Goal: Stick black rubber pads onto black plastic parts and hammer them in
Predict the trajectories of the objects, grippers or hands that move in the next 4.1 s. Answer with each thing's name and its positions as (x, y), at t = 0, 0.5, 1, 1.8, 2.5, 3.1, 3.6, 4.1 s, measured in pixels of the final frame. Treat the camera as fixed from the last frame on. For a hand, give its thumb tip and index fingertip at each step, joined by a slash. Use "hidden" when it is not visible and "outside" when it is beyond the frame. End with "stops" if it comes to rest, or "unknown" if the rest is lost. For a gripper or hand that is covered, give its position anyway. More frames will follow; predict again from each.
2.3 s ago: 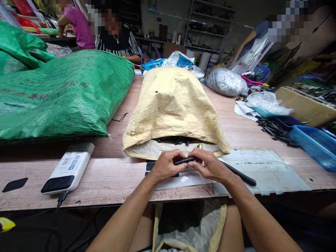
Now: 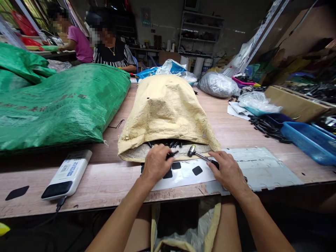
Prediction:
small mallet with black handle: (217, 165) (219, 173) (219, 177) (224, 180) (212, 181) (204, 187) (217, 165) (220, 169)
black plastic parts: (170, 155) (174, 166) (174, 166) (180, 167) (174, 165) (172, 165) (174, 164) (178, 165)
left hand: (172, 157)/(172, 154) (176, 170)/(177, 163) (173, 168)/(177, 164) (182, 171)/(182, 166) (177, 168)/(178, 164) (177, 169)/(176, 165) (177, 165)/(178, 164) (176, 166)/(178, 166)
right hand: (209, 162)/(208, 155) (214, 169)/(211, 166) (212, 173)/(209, 169) (217, 176)/(213, 171) (205, 175)/(199, 163) (196, 178)/(187, 165) (208, 162)/(203, 154) (180, 168)/(183, 168)

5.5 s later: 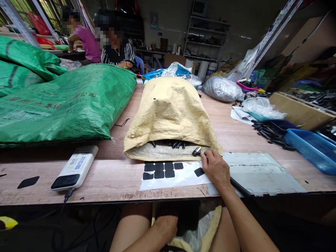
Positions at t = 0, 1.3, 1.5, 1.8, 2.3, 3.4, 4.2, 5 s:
small mallet with black handle: (223, 172) (221, 170) (222, 169) (220, 172) (209, 178) (218, 169) (221, 171) (221, 171)
left hand: (179, 228)/(183, 220) (175, 169)/(174, 166) (178, 171)/(176, 167) (178, 171)/(178, 167) (176, 169)/(176, 166) (174, 167)/(175, 163) (175, 169)/(176, 166) (176, 167)/(178, 166)
right hand: (203, 155)/(205, 155) (205, 157)/(205, 154) (209, 160)/(209, 159) (210, 162)/(206, 161) (202, 169)/(196, 159) (209, 159)/(206, 155) (178, 169)/(181, 168) (197, 157)/(198, 157)

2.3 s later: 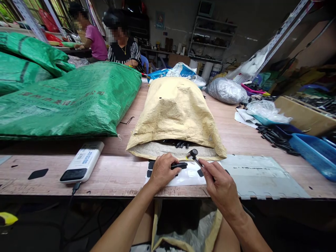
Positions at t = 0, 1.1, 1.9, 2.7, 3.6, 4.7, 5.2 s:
small mallet with black handle: (213, 178) (221, 170) (224, 173) stops
right hand: (206, 169)/(200, 159) (212, 160)/(210, 156) (182, 168)/(184, 168) (200, 157)/(202, 157) stops

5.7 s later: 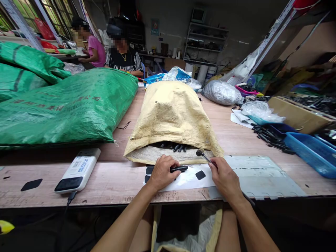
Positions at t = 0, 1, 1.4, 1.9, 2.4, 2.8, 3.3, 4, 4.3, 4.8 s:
small mallet with black handle: (222, 174) (205, 192) (220, 172) (222, 172) stops
left hand: (179, 172)/(180, 168) (179, 173)/(183, 169) (178, 171)/(180, 167) (180, 168)/(181, 166) (179, 165)/(179, 169) (179, 166)/(179, 170) (180, 167)/(179, 169) (179, 233)/(180, 220) (189, 232)/(190, 230) (168, 143)/(166, 138)
right hand: (211, 164)/(210, 162) (196, 183)/(189, 171) (210, 162)/(206, 157) (210, 161)/(207, 156) (207, 161)/(204, 155) (182, 167)/(185, 167) (197, 157)/(198, 151) (201, 156)/(202, 153) stops

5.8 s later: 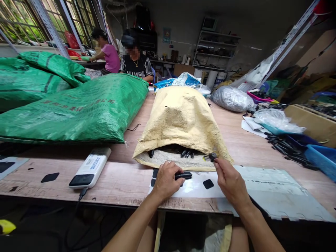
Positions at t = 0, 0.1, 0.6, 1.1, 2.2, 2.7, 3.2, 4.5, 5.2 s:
small mallet with black handle: (231, 181) (228, 187) (222, 193) (215, 194) (234, 184) (235, 186) (235, 186) (235, 184) (221, 198)
black plastic parts: (181, 176) (180, 175) (181, 175) (180, 175) (181, 169) (201, 247) hidden hidden hidden
left hand: (182, 179)/(183, 176) (182, 179)/(183, 175) (183, 177)/(185, 173) (183, 177)/(185, 174) (183, 169)/(182, 171) (200, 249)/(201, 240) (189, 246)/(190, 239) (184, 179)/(185, 175) (185, 179)/(184, 176)
right hand: (215, 165)/(211, 161) (211, 171)/(207, 166) (205, 175)/(200, 167) (198, 179)/(192, 169) (212, 167)/(210, 162) (212, 167)/(211, 162) (212, 167)/(211, 162) (215, 167)/(212, 162) (203, 180)/(197, 171)

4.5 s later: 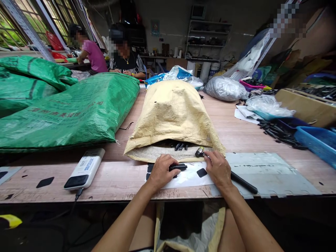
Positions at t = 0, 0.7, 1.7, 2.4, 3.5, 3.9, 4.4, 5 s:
small mallet with black handle: (227, 171) (212, 184) (225, 168) stops
left hand: (179, 171)/(179, 167) (179, 171)/(179, 168) (175, 170)/(175, 165) (177, 169)/(177, 165) (192, 233)/(194, 224) (179, 158)/(187, 157) (179, 149)/(182, 152) (184, 172)/(183, 167)
right hand: (208, 157)/(205, 153) (195, 170)/(189, 162) (205, 155)/(203, 151) stops

